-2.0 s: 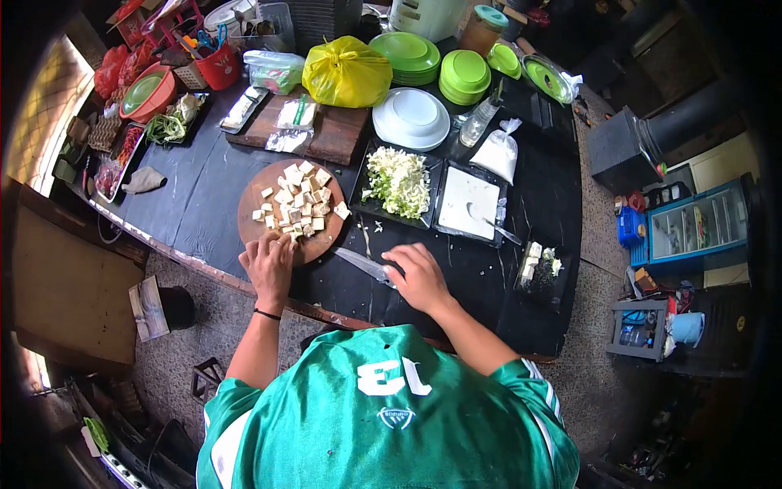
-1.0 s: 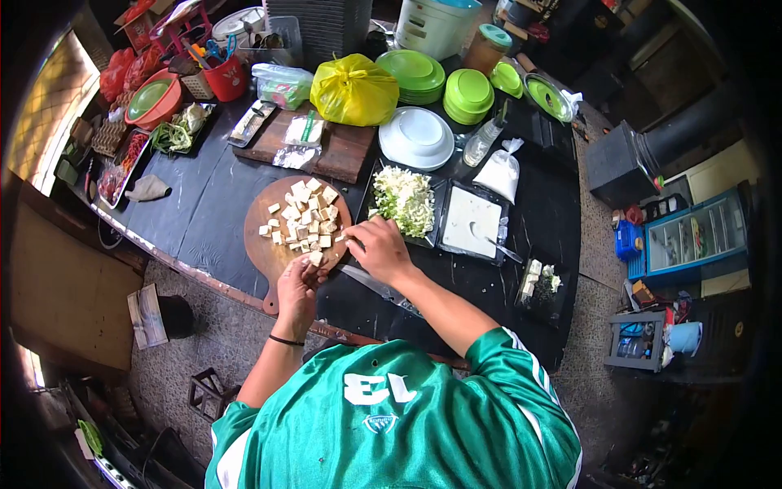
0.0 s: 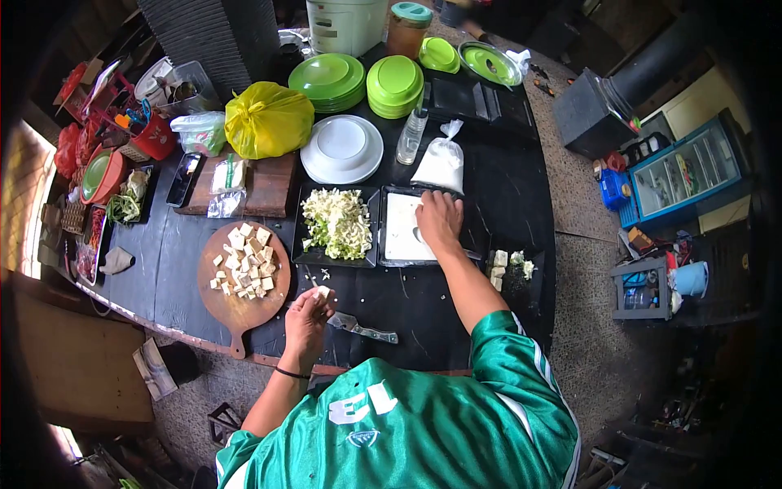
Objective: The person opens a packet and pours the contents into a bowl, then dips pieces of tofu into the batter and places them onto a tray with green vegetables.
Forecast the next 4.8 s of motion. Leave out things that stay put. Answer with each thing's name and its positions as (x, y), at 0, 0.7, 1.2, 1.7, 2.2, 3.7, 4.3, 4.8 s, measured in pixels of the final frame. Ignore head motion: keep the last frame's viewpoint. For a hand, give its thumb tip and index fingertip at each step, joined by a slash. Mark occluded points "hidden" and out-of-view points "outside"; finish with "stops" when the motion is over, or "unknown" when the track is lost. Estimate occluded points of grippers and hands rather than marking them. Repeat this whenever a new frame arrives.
white tofu cube: hidden hidden hidden hidden hidden hidden (418, 219) (324, 262)
small tofu cube: (323, 292) (311, 300) (312, 302) (323, 300) (343, 295) (242, 307) stops
left hand: (316, 293)/(321, 289) (305, 301)/(310, 297) (308, 304)/(313, 299) (317, 301)/(323, 297) (328, 295)/(344, 293) (243, 311)/(239, 305) (270, 299)/(277, 297) (297, 259)/(336, 265)
right hand: (422, 205)/(427, 201) (408, 209)/(409, 204) (399, 239)/(400, 235) (403, 240)/(405, 236) (408, 233)/(409, 228) (409, 222)/(410, 213) (407, 220)/(414, 211) (328, 264)/(334, 264)

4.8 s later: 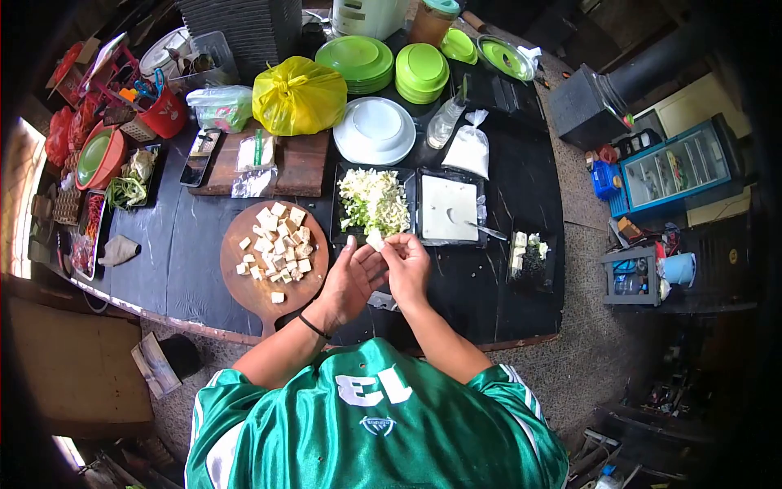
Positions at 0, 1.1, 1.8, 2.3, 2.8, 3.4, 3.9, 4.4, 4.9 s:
white tofu cube: (375, 241) (313, 266) (333, 263) (330, 265) (291, 272) (267, 275) (238, 275) (254, 274) (265, 274)
tofu cube: hidden hidden hidden hidden hidden hidden (303, 229) (297, 227) (304, 245)
left hand: (351, 237)/(386, 243) (288, 260)/(308, 268) (308, 259)/(331, 262) (316, 266)/(335, 267) (276, 271)/(287, 277) (245, 277)/(261, 276) (221, 280)/(236, 280) (232, 281)/(251, 275) (245, 272)/(258, 277)
right hand: (382, 242)/(386, 242) (360, 211)/(362, 209) (342, 278)/(336, 270) (338, 285)/(329, 272) (331, 239)/(331, 232) (297, 217)/(293, 208) (302, 237)/(303, 223) (306, 229)/(304, 222) (310, 244)/(319, 244)

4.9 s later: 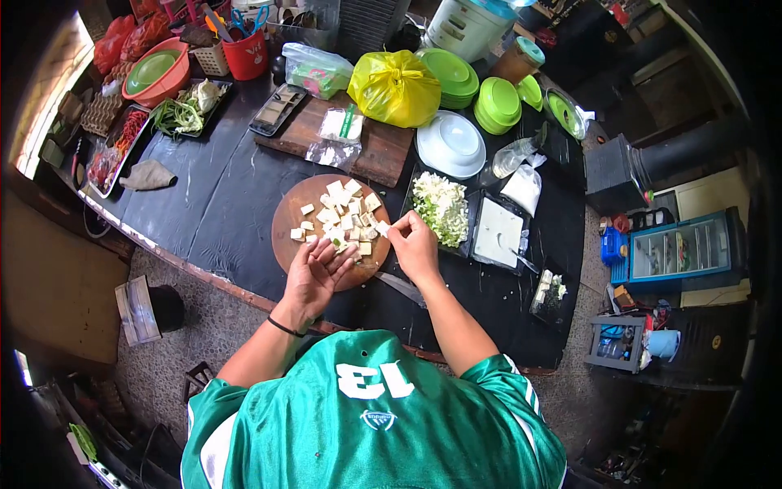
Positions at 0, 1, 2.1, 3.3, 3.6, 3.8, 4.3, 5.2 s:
white tofu cube: (337, 244) (324, 246) (355, 245) (360, 253) (363, 256) (367, 256) (357, 252) (350, 258)
tofu cube: (382, 227) (370, 200) (360, 242) hidden hidden hidden hidden hidden
left hand: (315, 237)/(328, 245) (299, 244)/(314, 250) (345, 248)/(357, 245) (353, 250)/(363, 247) (360, 254)/(367, 251) (362, 258)/(368, 253) (353, 251)/(360, 247) (348, 261)/(352, 259)
right hand: (389, 228)/(397, 231) (377, 205)/(379, 198) (365, 257)/(365, 249) (364, 272)/(365, 240) (372, 273)/(373, 241) (373, 278)/(373, 244) (365, 265)/(371, 257) (356, 275)/(366, 256)

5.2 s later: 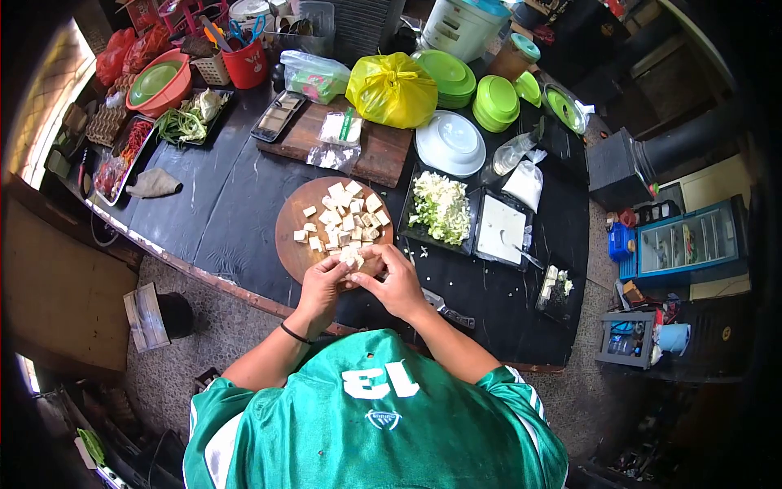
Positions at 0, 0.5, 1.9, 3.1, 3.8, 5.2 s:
white tofu cube: (351, 257) (354, 259) (459, 277) (497, 278) (488, 273) (500, 252)
left hand: (349, 259)/(354, 258) (349, 262)/(354, 260) (458, 278)/(456, 278) (496, 280)/(493, 280) (486, 273)/(483, 274) (498, 249)/(492, 253)
right hand: (357, 273)/(366, 254) (362, 275)/(369, 257) (541, 263)/(545, 257) (502, 287)/(502, 280) (521, 272)/(521, 271) (533, 262)/(540, 256)

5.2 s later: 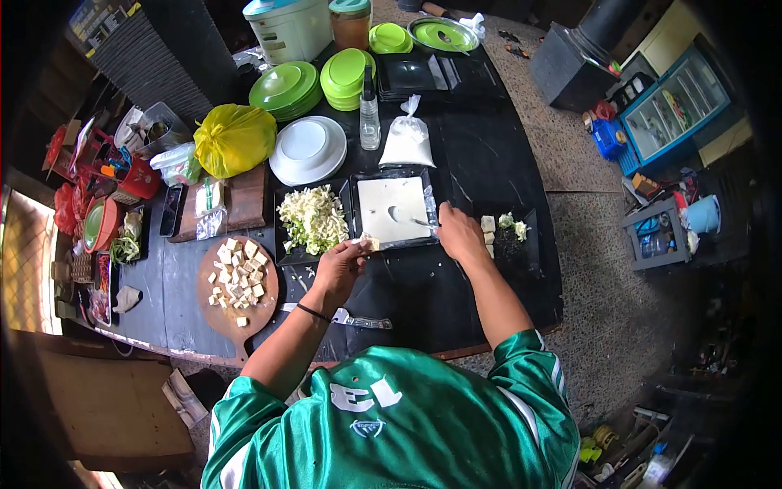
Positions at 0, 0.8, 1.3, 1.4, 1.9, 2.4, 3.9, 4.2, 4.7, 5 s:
white tofu cube: (368, 243) (375, 223) (375, 218) (376, 217) (381, 215) (381, 214) (381, 215) (378, 217) (384, 219) (388, 218)
metal spoon: (412, 220) (411, 213) (404, 212) (406, 210) (413, 213) (413, 218) (418, 203) (416, 216) (411, 215) (401, 209)
left hand: (363, 242)/(358, 249) (367, 222)/(362, 228) (368, 214)/(375, 216) (368, 214)/(374, 215) (370, 213)/(376, 214) (370, 212)/(373, 215) (370, 214)/(375, 218) (366, 215)/(369, 218) (379, 214)/(377, 223) (380, 216)/(379, 218)
right hand: (438, 228)/(446, 217) (435, 218)/(436, 216) (436, 219)/(436, 215) (439, 218)/(439, 214) (441, 220)/(443, 218) (441, 224)/(442, 221) (444, 213)/(445, 211) (434, 223)/(441, 225) (427, 224)/(434, 215) (408, 229)/(414, 218)

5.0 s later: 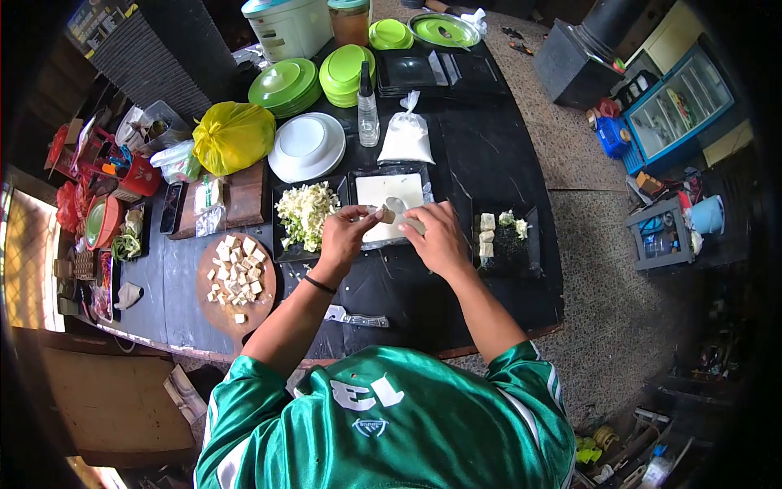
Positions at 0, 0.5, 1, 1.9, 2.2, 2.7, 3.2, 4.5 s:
white tofu cube: (385, 215) (387, 216) (386, 216) (383, 213) (385, 209) (395, 207) (402, 207) (516, 249)
right hand: (404, 227)/(411, 216) (395, 220)/(401, 213) (392, 222)/(398, 213) (391, 217)/(396, 212) (390, 219)/(396, 210) (401, 215)/(407, 208) (409, 211)/(414, 204) (523, 248)/(529, 244)

